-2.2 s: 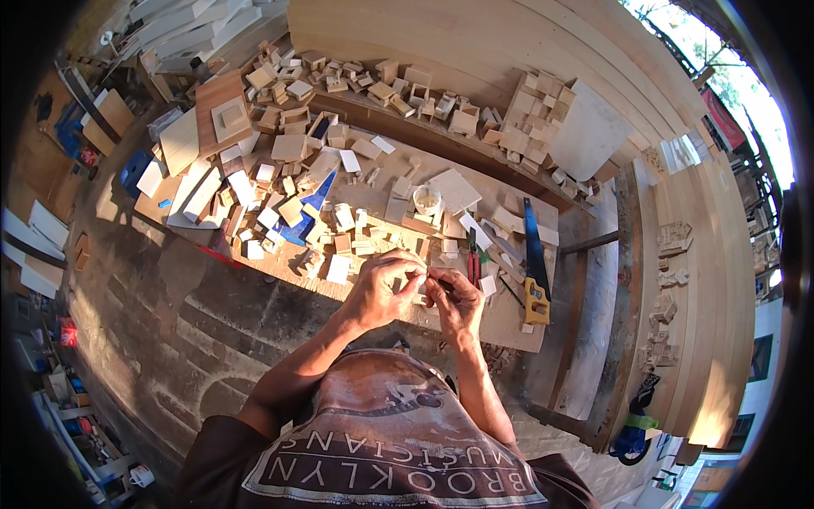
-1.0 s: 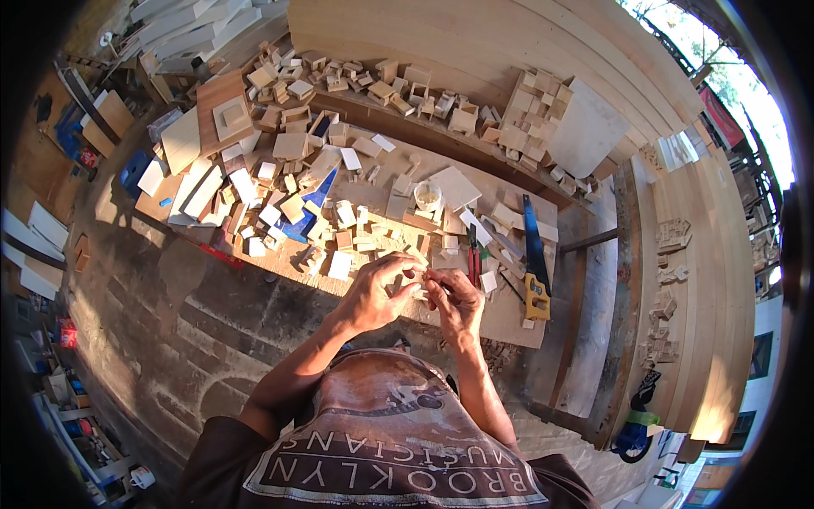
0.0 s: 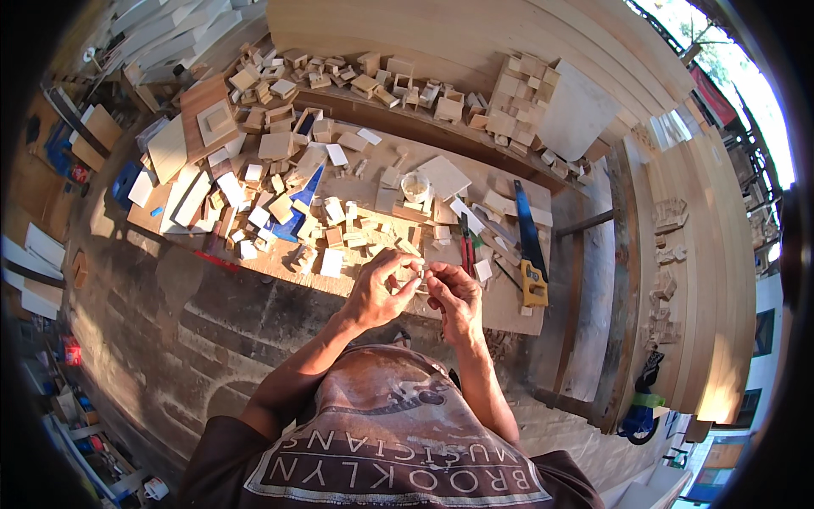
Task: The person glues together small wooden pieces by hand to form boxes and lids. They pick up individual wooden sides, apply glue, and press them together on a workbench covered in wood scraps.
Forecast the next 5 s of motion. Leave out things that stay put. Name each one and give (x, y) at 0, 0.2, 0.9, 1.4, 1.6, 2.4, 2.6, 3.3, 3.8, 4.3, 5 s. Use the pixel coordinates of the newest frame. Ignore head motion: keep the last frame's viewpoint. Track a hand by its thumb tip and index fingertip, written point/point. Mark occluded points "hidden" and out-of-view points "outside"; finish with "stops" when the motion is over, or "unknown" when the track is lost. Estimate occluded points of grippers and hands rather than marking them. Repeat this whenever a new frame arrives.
small glued wooden assembly: (413, 272) (414, 272) (415, 282) (428, 289) (428, 290) (429, 289) (429, 289) (430, 289) (429, 288) (418, 286) (423, 285)
thin glue applicator stick: (434, 276) (443, 281) (436, 289) (474, 304) (475, 316) (474, 321) (471, 320) (465, 320) (457, 321) hidden hidden
left hand: (415, 280)/(421, 260) (419, 283)/(427, 257) (416, 292)/(429, 272) (411, 293)/(416, 285) (413, 293)/(416, 287) (418, 291)/(422, 278) (418, 290)/(420, 284) (416, 295)/(422, 291) (412, 297)/(421, 291) (411, 295)/(418, 290) (417, 291)/(417, 277)
right hand: (433, 279)/(431, 268) (435, 281)/(436, 273) (432, 291)/(427, 282) (473, 304)/(468, 295) (475, 317)/(472, 309) (476, 323)/(475, 313) (475, 321)/(474, 313) (472, 324)/(471, 316) (465, 326)/(465, 316) (429, 295)/(427, 284) (429, 289)/(430, 279)

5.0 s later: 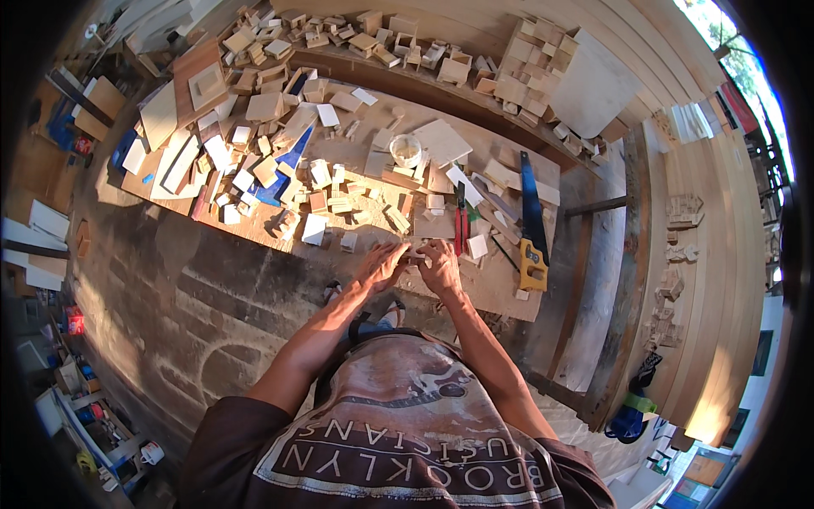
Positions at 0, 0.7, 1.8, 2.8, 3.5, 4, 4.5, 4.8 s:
right hand: (419, 262)/(420, 251) (412, 262)/(414, 256) (437, 264)/(440, 252) (432, 272)/(434, 267) (427, 265)/(428, 263) (429, 267)/(428, 265) (429, 268)/(427, 265) (437, 267)/(436, 267)

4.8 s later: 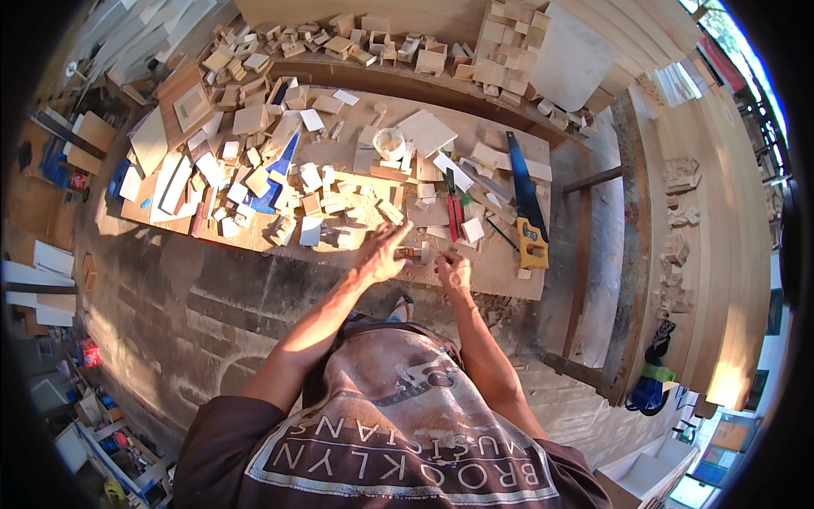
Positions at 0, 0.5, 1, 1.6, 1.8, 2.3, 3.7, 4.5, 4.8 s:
small glued wooden assembly: (416, 253) (412, 251) (406, 249) (408, 238) (415, 229) (423, 215) (471, 213) (480, 113) (473, 122)
left hand: (402, 254)/(404, 226) (381, 249)/(369, 253) (380, 250)/(369, 248) (393, 253)/(386, 247) (400, 244)/(392, 240) (402, 216)/(396, 224) (464, 221)/(463, 222) (444, 192)/(439, 185) (453, 154)/(453, 149)
right hand: (436, 256)/(436, 256) (426, 253)/(431, 256) (424, 253)/(428, 255) (435, 259)/(427, 251) (424, 240)/(417, 236) (435, 221)/(432, 222) (477, 222)/(478, 220) (480, 120)/(481, 117) (474, 130)/(473, 129)

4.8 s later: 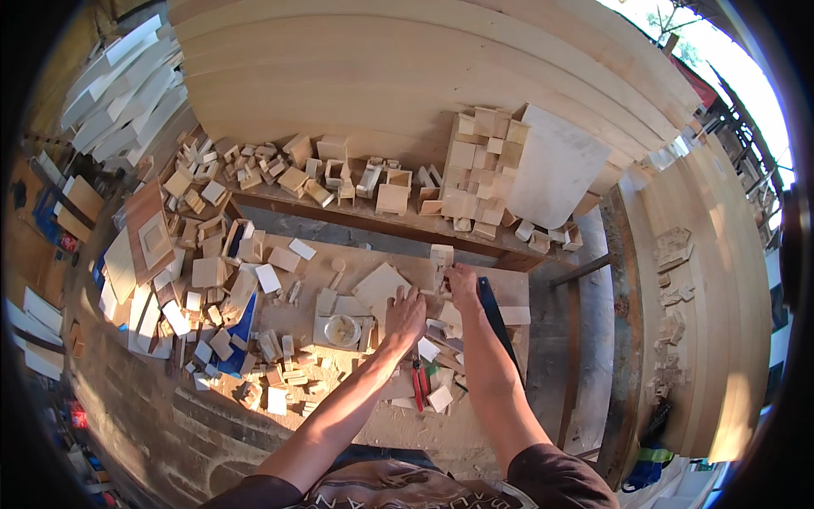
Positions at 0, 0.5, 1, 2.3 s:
small glued wooden assembly: (441, 266) (431, 274) stops
left hand: (419, 311)/(419, 303) (408, 309)/(410, 292) (409, 315)/(411, 300) (275, 288)/(269, 278)
right hand: (444, 270)/(443, 269) (438, 278)/(439, 278) (440, 278)/(445, 276) (388, 413)/(390, 410)

